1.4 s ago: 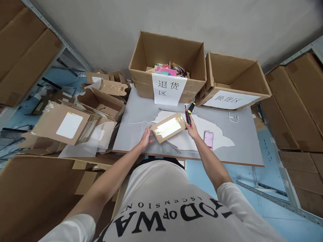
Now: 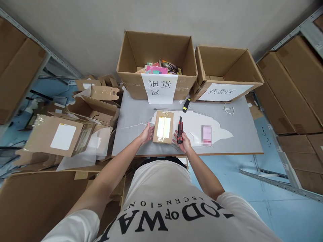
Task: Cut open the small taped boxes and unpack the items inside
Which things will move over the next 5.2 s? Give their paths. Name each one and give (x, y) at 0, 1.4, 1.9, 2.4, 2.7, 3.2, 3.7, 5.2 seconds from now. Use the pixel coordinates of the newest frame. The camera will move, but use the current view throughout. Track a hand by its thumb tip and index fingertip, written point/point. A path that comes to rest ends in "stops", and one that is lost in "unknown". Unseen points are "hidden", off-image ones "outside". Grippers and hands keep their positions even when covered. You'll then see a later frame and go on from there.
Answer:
red and black utility knife: (180, 130) (166, 106) (189, 124) (186, 132) (184, 132) (183, 137) (190, 135) (176, 136)
left hand: (148, 122)/(156, 125) (161, 137)/(160, 134) (158, 136)/(147, 116) (158, 138)/(150, 117) (160, 136)/(150, 116) (159, 136)/(151, 117) (159, 137)/(148, 117) (164, 148)/(161, 132)
right hand: (182, 133)/(181, 132) (170, 112)/(167, 111) (191, 129)/(189, 127) (189, 136)/(187, 132) (189, 137)/(187, 134) (189, 144)/(187, 140) (194, 141)/(194, 135) (165, 126)/(162, 118)

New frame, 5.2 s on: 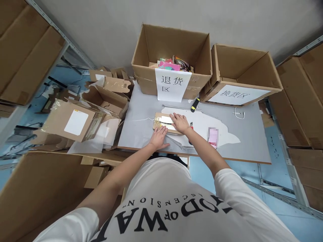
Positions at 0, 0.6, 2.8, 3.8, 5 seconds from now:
left hand: (169, 145)/(168, 129) (168, 147)/(168, 130) (164, 130)/(164, 126) (160, 136)/(152, 116) unknown
right hand: (173, 124)/(171, 115) (176, 116)/(174, 115) (172, 127)/(173, 126) (178, 130)/(186, 118) (168, 124)/(171, 125)

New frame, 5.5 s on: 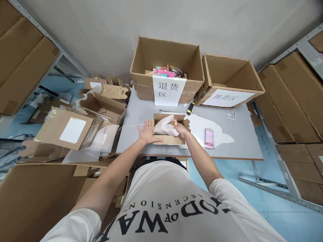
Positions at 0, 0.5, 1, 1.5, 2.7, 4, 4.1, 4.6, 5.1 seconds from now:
small taped cardboard box with white label: (169, 130) (167, 129) (170, 122) stops
white translucent wrapping sleeve: (166, 126) (172, 107) (165, 108) (154, 109) (118, 116) (134, 125) stops
flat orange packet with landscape picture: hidden (175, 120) (171, 119) (167, 121) (176, 119) (174, 118) (176, 118) (176, 120) (176, 121)
left hand: (161, 139)/(150, 122) (163, 130)/(155, 117) (160, 118)/(161, 119) (150, 117)/(150, 116) (115, 120)/(99, 114) (168, 122)/(168, 116) (170, 122)/(166, 115) (169, 123)/(172, 120) (168, 125)/(169, 120)
right hand: (172, 125)/(171, 125) (181, 121)/(183, 117) (177, 124)/(182, 119) (177, 122)/(179, 123) (186, 124)/(199, 117) (183, 126)/(182, 121) (184, 125)/(183, 121) (178, 131)/(181, 120) (185, 129)/(182, 124)

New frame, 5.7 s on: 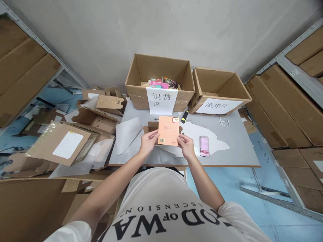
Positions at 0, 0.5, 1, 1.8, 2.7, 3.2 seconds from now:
flat orange packet with landscape picture: (169, 130) (169, 133) (165, 130) (169, 132) (187, 112) (216, 94)
left hand: (160, 134)/(159, 130) (166, 139)/(160, 128) (166, 142)/(168, 134) (163, 137)/(163, 129) (163, 132)/(163, 130) (149, 136)/(149, 134)
right hand: (177, 138)/(175, 134) (177, 141)/(175, 137) (167, 148)/(165, 139) (177, 139)/(174, 135) (191, 120)/(191, 118) (216, 98)/(218, 97)

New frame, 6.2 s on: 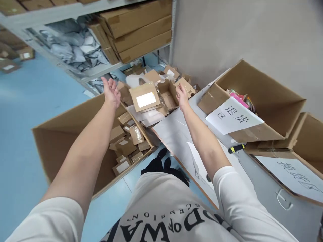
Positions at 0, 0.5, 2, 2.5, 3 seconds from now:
right hand: (176, 87)/(179, 82) (123, 119)/(124, 110) (128, 132)/(131, 130) (137, 133)/(141, 132) (137, 134)/(139, 134)

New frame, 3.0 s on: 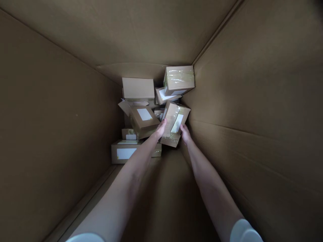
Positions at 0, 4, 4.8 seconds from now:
wider cardboard box with shiny yellowish tape: (175, 122) outside outside

